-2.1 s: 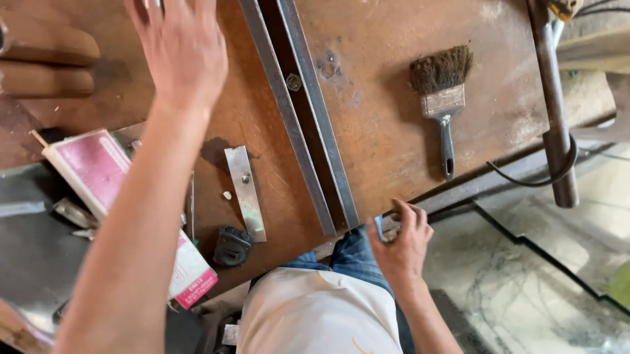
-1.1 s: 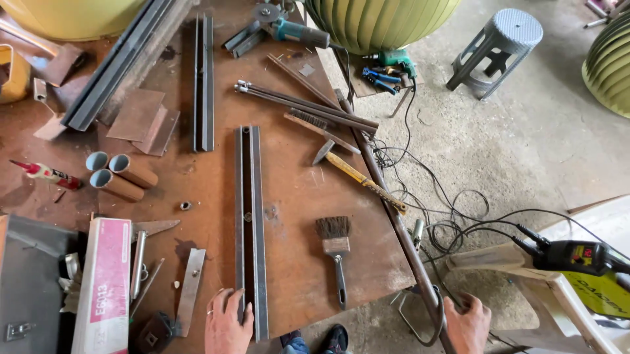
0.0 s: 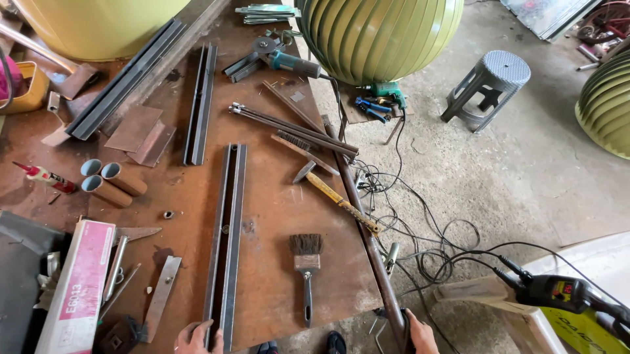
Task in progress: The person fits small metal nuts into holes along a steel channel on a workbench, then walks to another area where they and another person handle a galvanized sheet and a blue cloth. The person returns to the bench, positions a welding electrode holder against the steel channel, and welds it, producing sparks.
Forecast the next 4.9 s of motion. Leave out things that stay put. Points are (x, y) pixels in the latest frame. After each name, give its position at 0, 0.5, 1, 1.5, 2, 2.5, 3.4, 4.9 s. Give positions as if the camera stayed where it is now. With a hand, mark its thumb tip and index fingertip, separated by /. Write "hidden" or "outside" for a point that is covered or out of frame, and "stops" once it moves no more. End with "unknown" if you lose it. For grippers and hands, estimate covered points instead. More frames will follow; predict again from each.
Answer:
left hand: (219, 334)/(210, 322) (217, 334)/(207, 323) (216, 342)/(207, 331) (216, 345)/(206, 333) (217, 344)/(207, 332) (217, 342)/(206, 331) (220, 320)/(207, 306) (257, 301)/(246, 307)
right hand: (411, 321)/(405, 308) (409, 307)/(405, 319) (410, 306)/(407, 321) (411, 305)/(408, 317) (412, 306)/(407, 319) (412, 306)/(406, 317) (423, 302)/(429, 313) (417, 344)/(427, 342)

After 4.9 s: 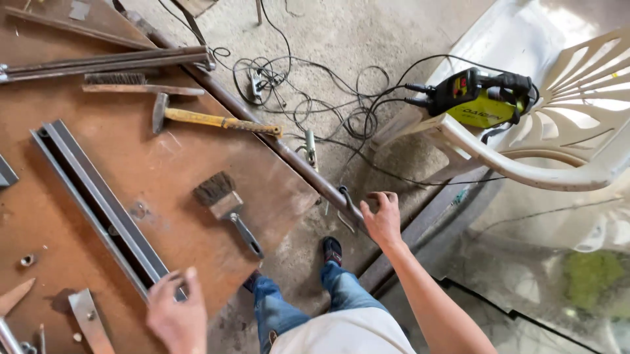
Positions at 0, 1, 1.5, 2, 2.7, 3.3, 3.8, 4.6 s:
left hand: (191, 269)/(185, 280) (345, 217)/(335, 215) (334, 194)/(321, 206) unknown
right hand: (362, 203)/(369, 196) (424, 176)/(435, 171) (462, 145)/(465, 143) (460, 153)/(462, 152) (470, 3)/(465, 15) outside outside outside

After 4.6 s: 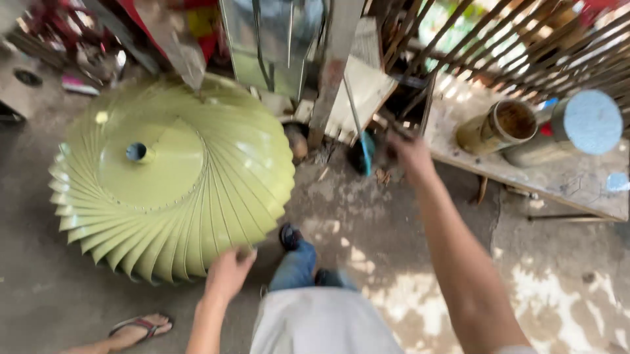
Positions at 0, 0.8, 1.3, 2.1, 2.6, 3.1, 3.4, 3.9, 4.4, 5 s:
tied galvanized sheet-metal box: (268, 44) outside outside (261, 35) outside (272, 5) (255, 45) (236, 72) (230, 84) (224, 89)
blue cloth: hidden outside outside (216, 100) (345, 88) (305, 116) (300, 152) (296, 14) outside (268, 28)
left hand: (255, 257)/(246, 250) outside/(252, 21) outside/(258, 14) (244, 95)/(245, 99) (272, 24)/(256, 23) outside (255, 5)/(249, 31) (226, 109)/(219, 138) (221, 119)/(216, 146) (220, 110)/(217, 137)
right hand: (389, 140)/(389, 136) (376, 19)/(375, 23) (361, 71)/(356, 72) (213, 97)/(187, 80) (342, 69)/(342, 78) (309, 67)/(297, 88) (302, 100)/(281, 120) (291, 18)/(288, 25) (244, 4)/(245, 6) (284, 48)/(288, 25)

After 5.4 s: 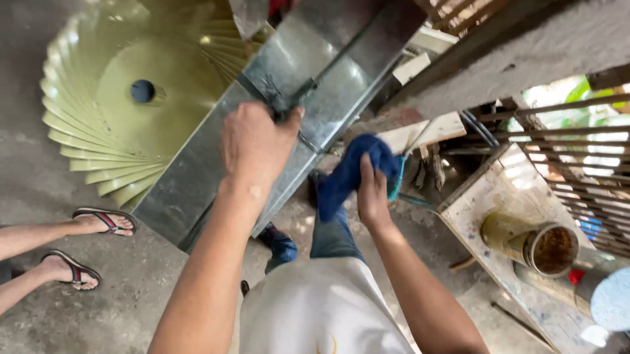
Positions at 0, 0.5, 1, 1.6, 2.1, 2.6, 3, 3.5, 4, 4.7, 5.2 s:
tied galvanized sheet-metal box: (290, 108) (299, 98) (251, 219) outside outside (69, 282) (51, 215) (33, 211) (43, 207) (11, 244) (34, 215)
blue cloth: (354, 172) (409, 44) (394, 204) (270, 228) (271, 267) (258, 231) (234, 220) (203, 124) (108, 116) (67, 153) outside
left hand: (303, 111)/(276, 126) (300, 102)/(285, 102) (255, 265)/(238, 279) outside outside (107, 310)/(93, 332) (92, 235)/(71, 246) (60, 209)/(42, 228) (59, 201)/(55, 226) (7, 216)/outside (29, 204)/(7, 200)
right hand: (358, 156)/(349, 172) (369, 73)/(376, 66) (418, 180)/(405, 183) (278, 248)/(278, 245) (318, 288)/(289, 268) (260, 261)/(251, 255) (230, 239)/(225, 242) (177, 132)/(189, 138) (116, 135)/(130, 126) (67, 204)/(59, 201) outside

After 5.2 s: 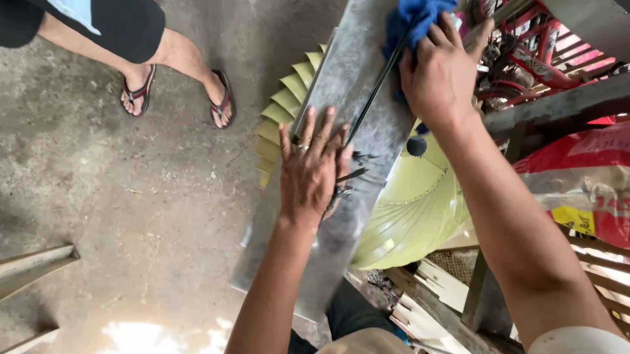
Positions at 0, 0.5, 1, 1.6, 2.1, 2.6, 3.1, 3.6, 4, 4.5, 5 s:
tied galvanized sheet-metal box: (340, 157) (330, 142) (343, 146) (286, 209) (124, 316) outside outside outside outside outside outside
blue cloth: (418, 25) (458, 116) (482, 172) (433, 172) (433, 172) (433, 172) (433, 172) (433, 172) (433, 172) (433, 172) hidden
left hand: (354, 155)/(342, 131) (332, 137)/(332, 113) (345, 144)/(323, 154) (294, 215)/(269, 233) outside outside outside outside outside outside outside

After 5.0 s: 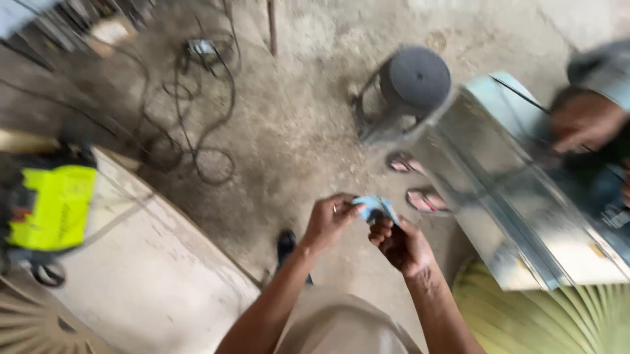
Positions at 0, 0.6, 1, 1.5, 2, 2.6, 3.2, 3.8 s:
blue 1000 banknote: (375, 208) (312, 113) (265, 42) (210, 13) (202, 46) outside outside outside
left hand: (361, 207)/(362, 204) (277, 94)/(282, 102) (211, 61)/(212, 69) outside/(188, 4) (165, 11)/(169, 27) outside outside outside
right hand: (400, 217)/(384, 212) (315, 91)/(312, 97) (266, 18)/(265, 25) outside (188, 20)/(191, 22) outside outside outside

